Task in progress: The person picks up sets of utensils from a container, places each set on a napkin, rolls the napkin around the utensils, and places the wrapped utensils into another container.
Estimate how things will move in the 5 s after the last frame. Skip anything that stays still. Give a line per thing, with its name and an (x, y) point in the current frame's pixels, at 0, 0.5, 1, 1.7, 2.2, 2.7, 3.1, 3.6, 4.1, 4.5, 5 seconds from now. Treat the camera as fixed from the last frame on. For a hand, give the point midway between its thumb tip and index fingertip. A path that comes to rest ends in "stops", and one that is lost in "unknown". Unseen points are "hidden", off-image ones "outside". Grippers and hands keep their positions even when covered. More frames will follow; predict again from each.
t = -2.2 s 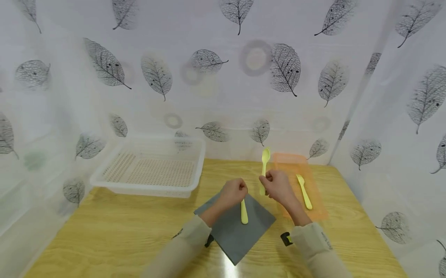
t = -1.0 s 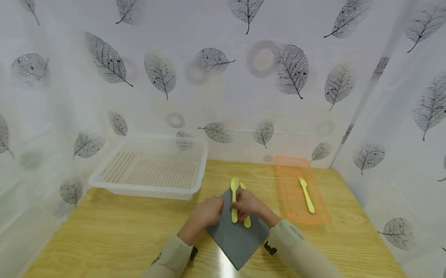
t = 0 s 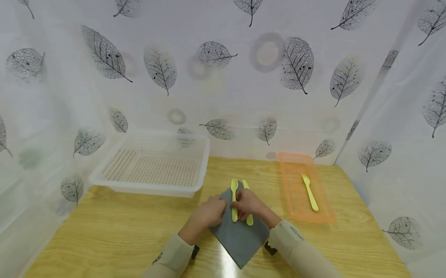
left hand: (221, 217) (221, 217) (221, 217) (221, 217) (220, 217) (220, 216) (220, 217) (221, 217) (221, 216) (227, 211) (249, 208)
right hand: (233, 206) (231, 208) (231, 211) (233, 208) (233, 208) (235, 205) (239, 205) (245, 201) (245, 201) (249, 198) (269, 190)

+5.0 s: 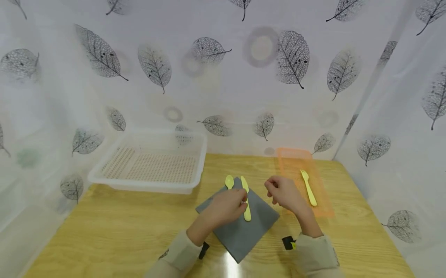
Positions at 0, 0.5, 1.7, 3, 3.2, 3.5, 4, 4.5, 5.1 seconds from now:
yellow plastic fork: (309, 188) (309, 188) (310, 188) (308, 186) (307, 184) (304, 183) (303, 181) (301, 174) (289, 160)
left hand: (245, 204) (271, 192) (286, 194) (288, 197) (287, 197) (287, 197) (288, 197) (282, 196) (269, 185)
right hand: (265, 186) (299, 178) (310, 190) (307, 189) (306, 188) (304, 188) (306, 188) (304, 182) (289, 169)

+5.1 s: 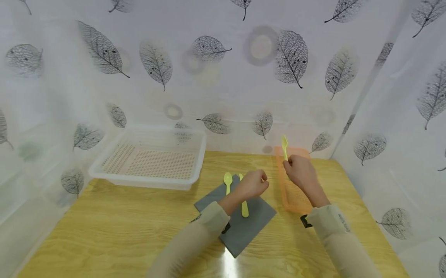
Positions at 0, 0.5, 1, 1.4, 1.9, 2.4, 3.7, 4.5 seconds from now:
yellow plastic fork: (286, 158) (262, 159) (248, 170) (239, 170) (237, 181) (236, 185) (236, 191) (236, 191)
left hand: (267, 182) (248, 182) (235, 186) (229, 184) (227, 183) (224, 184) stops
right hand: (287, 166) (261, 169) (246, 179) (239, 180) (238, 192) (239, 196) (237, 203) (237, 201)

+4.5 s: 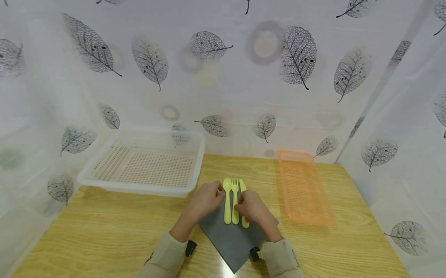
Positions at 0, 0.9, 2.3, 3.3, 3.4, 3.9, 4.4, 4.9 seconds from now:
gray cloth napkin: (235, 227) (235, 227) (235, 227) (235, 224) (235, 217) (235, 216) (235, 212) (235, 212)
left hand: (223, 194) (217, 211) (216, 244) (217, 240) (217, 238) (216, 225) (218, 217) (218, 213)
right hand: (237, 210) (246, 223) (255, 250) (253, 237) (253, 235) (254, 227) (254, 219) (253, 217)

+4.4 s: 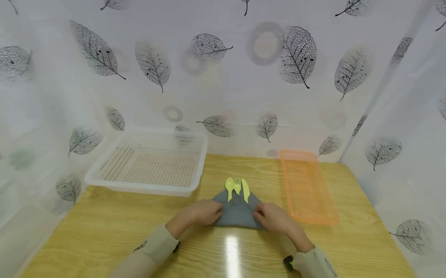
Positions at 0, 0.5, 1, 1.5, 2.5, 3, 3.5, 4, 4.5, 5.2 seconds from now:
left hand: (220, 216) (220, 212) (220, 211) (219, 213) (216, 215) (215, 216) (216, 216) (214, 214) (230, 224) (246, 222)
right hand: (255, 217) (255, 216) (255, 216) (256, 214) (259, 217) (260, 217) (259, 217) (262, 217) (264, 216) (266, 220)

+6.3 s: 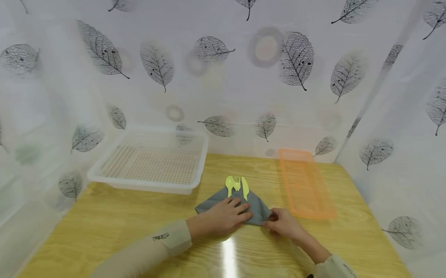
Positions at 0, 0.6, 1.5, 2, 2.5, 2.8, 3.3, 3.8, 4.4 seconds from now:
left hand: (248, 220) (248, 220) (247, 219) (241, 208) (245, 202) (252, 201) (244, 213) stops
right hand: (264, 223) (265, 214) (252, 212) (247, 213) (247, 213) (251, 220) (253, 221) stops

